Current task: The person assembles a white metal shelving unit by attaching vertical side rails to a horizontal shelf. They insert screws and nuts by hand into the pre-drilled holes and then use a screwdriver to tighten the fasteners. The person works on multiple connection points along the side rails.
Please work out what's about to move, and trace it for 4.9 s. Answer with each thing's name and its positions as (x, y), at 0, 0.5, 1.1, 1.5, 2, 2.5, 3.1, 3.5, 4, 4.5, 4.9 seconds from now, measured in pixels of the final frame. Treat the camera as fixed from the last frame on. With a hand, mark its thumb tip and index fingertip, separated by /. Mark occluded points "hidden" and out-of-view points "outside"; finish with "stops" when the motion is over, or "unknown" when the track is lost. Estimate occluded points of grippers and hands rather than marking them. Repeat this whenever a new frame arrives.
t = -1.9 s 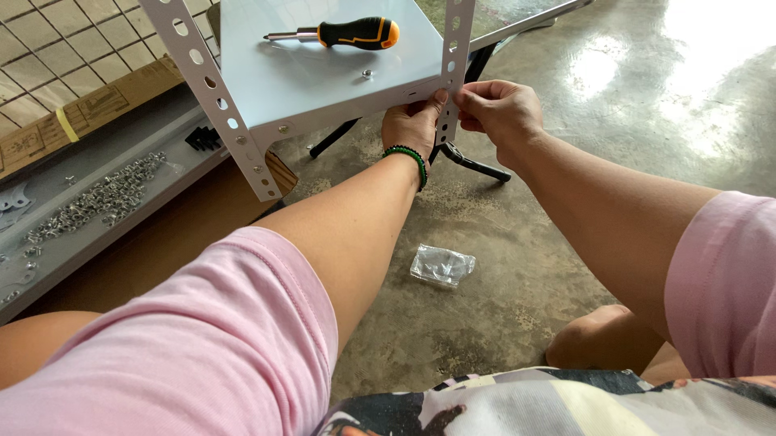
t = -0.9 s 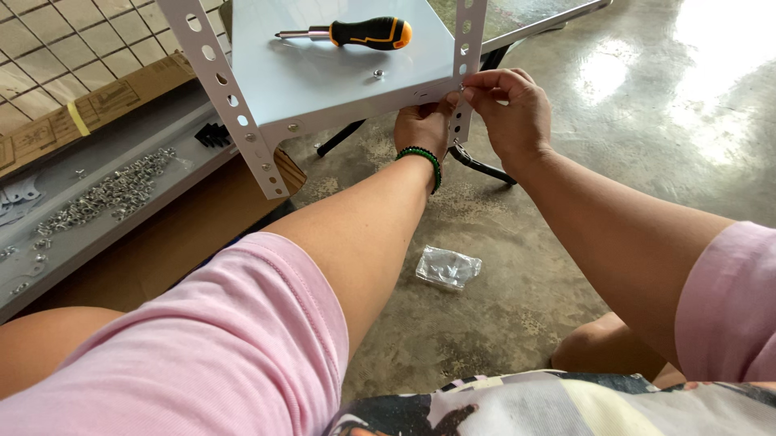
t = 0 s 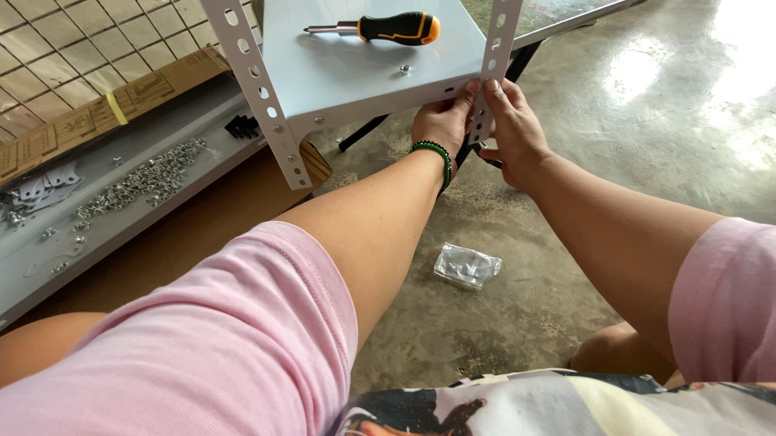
left hand: (475, 82)/(476, 91) (465, 92)/(465, 91) (382, 172)/(388, 178) (232, 190)/(228, 193) (226, 199)/(219, 195) (234, 192)/(221, 186) (230, 181)/(226, 171) (236, 188)/(229, 178) (236, 180)/(239, 168) (242, 175)/(238, 168) (240, 178)/(244, 169)
right hand: (492, 81)/(486, 80) (497, 85)/(487, 87) (499, 88)/(498, 90) (512, 96)/(510, 96) stops

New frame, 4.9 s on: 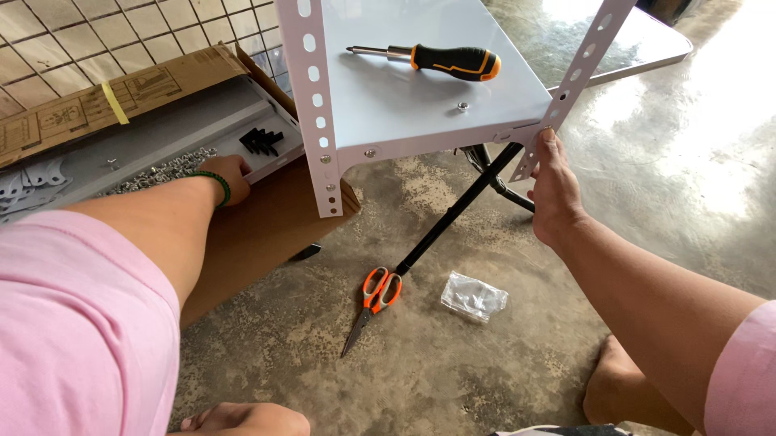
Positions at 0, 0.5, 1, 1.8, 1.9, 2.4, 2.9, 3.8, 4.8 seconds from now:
left hand: (245, 183)/(248, 173) (247, 184)/(253, 171) (232, 141)/(227, 135) (391, 188)/(387, 188) (434, 170)/(433, 164) (507, 131)/(502, 135) (515, 125)/(515, 132) (527, 124)/(524, 125) (531, 125)/(529, 126)
right hand: (550, 133)/(545, 130) (552, 134)/(549, 130) (552, 135)/(545, 129) (537, 130)/(526, 126) (538, 130)/(526, 127) (543, 135)/(527, 131) stops

